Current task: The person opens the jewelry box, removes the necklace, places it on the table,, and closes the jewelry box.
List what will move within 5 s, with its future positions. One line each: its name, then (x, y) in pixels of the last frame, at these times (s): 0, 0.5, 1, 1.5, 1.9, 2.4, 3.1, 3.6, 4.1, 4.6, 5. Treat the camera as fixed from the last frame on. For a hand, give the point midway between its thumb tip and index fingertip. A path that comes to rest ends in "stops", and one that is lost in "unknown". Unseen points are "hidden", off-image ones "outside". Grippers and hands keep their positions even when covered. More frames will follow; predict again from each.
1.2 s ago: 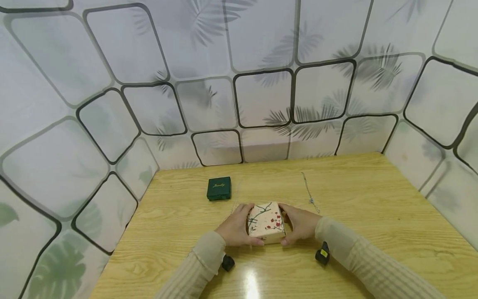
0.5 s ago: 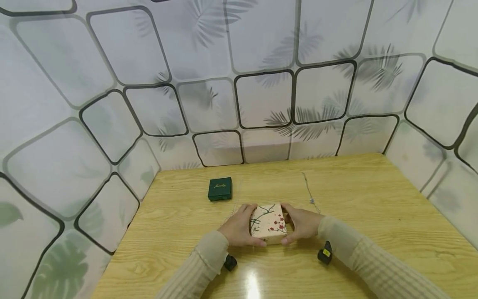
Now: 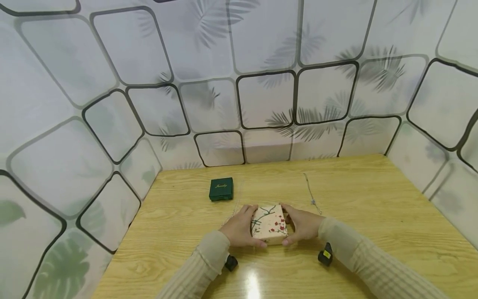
cream floral jewelry box: (269, 224) (269, 226) (269, 227) (269, 226) (272, 221) (275, 210) (284, 192) (291, 185) stops
left hand: (263, 223) (263, 225) (263, 226) (261, 225) (262, 220) (266, 210) (274, 193) (281, 187) (287, 186) (286, 187) (286, 191)
right hand: (279, 221) (278, 221) (278, 223) (277, 222) (280, 218) (283, 208) (291, 193) (295, 184) stops

